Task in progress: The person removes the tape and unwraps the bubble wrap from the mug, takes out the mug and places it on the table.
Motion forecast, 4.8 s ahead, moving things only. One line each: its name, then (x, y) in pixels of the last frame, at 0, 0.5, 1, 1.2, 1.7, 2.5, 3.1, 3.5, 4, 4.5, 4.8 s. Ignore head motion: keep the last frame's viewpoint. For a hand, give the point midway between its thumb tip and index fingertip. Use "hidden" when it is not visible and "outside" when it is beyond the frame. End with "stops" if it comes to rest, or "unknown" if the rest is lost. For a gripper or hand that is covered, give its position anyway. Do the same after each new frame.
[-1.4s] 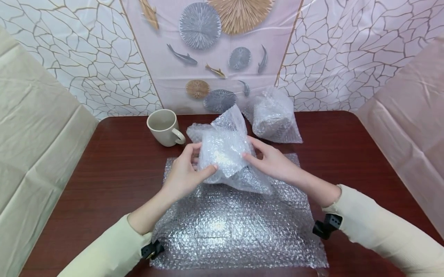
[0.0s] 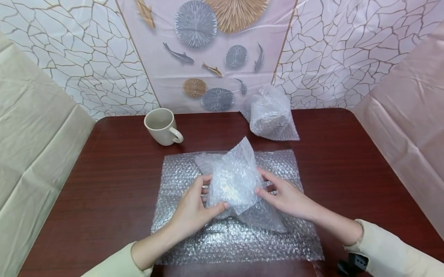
bubble wrap sheet: (236, 185) (232, 175) (231, 173) (230, 172) (231, 173) (230, 177) (230, 179) (229, 179) (229, 178) (231, 176) (233, 175)
flat bubble wrap sheet: (233, 225) (231, 213) stops
left hand: (225, 189) (223, 179) (221, 177) (221, 178) (217, 173) (223, 165) stops
right hand: (259, 178) (255, 168) (254, 165) (255, 164) (248, 147) (229, 159) (237, 166) (240, 170) (243, 171) (256, 166) (271, 163)

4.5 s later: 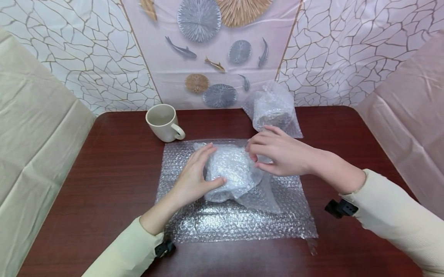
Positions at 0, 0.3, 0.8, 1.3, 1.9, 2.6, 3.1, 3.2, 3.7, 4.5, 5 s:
bubble wrap sheet: (234, 174) (236, 173) (240, 173) (241, 174) (241, 168) (241, 164) (240, 162) (240, 161) (238, 163) (235, 165) (231, 173)
right hand: (260, 164) (275, 162) (292, 160) (301, 158) (308, 159) (302, 149) (274, 158) (268, 162) (257, 177) (256, 178) (258, 173)

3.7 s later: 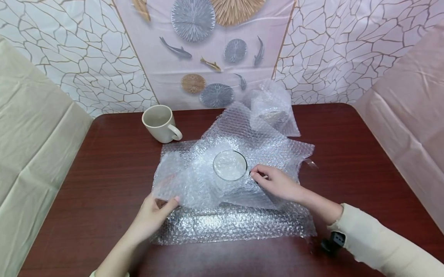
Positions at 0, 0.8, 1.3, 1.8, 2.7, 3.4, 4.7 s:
bubble wrap sheet: (234, 163) (232, 165) (228, 173) (230, 177) (227, 179) (225, 181) (223, 183)
white mug with black rim and handle: (230, 170) (230, 170) (230, 165) (226, 148) (209, 115) (205, 107) (202, 117)
left hand: (183, 191) (178, 192) (175, 191) (172, 186) (169, 177) (168, 176) (161, 165)
right hand: (254, 177) (254, 178) (255, 173) (253, 156) (233, 122) (225, 114) (218, 123)

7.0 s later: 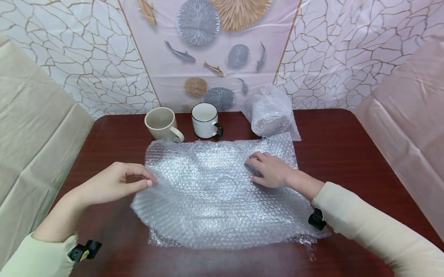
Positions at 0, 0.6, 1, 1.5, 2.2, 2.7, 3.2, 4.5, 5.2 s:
left hand: (159, 182) (153, 206) (157, 210) (157, 211) (175, 177) (216, 144) (244, 125) (261, 120) (261, 114)
right hand: (252, 170) (255, 171) (256, 174) (257, 178) (265, 161) (279, 134) (295, 115) (295, 104) (294, 97)

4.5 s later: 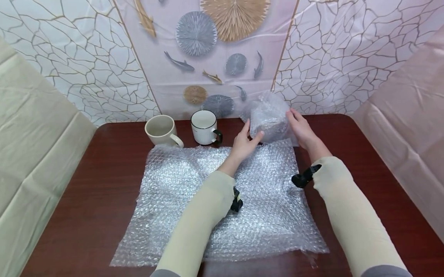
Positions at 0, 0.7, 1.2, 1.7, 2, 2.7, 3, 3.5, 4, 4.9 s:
bubble wrap sheet: (269, 119) (271, 114) (271, 108) (267, 99) (259, 107) (236, 141) (230, 158) (227, 179) (225, 185) (225, 185)
left hand: (259, 125) (260, 120) (257, 113) (253, 105) (246, 113) (222, 150) (216, 168) (214, 191) (212, 198) (206, 185)
right hand: (293, 110) (292, 103) (292, 97) (290, 87) (282, 95) (261, 132) (255, 150) (252, 172) (249, 179) (253, 167)

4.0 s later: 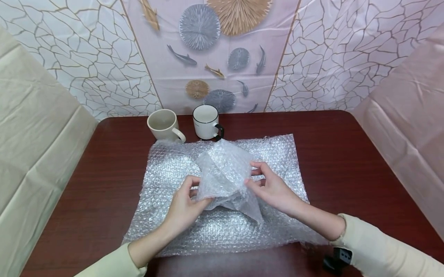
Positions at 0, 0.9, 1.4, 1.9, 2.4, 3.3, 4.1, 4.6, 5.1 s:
bubble wrap sheet: (228, 178) (228, 178) (228, 180) (229, 183) (229, 184) (230, 185) (236, 182) (241, 184) (242, 183)
left hand: (215, 191) (209, 178) (220, 170) (222, 171) (223, 173) (223, 173) (221, 173) (209, 174) (195, 183)
right hand: (251, 173) (255, 161) (229, 159) (219, 164) (229, 170) (235, 173) (265, 169) (288, 171) (296, 173)

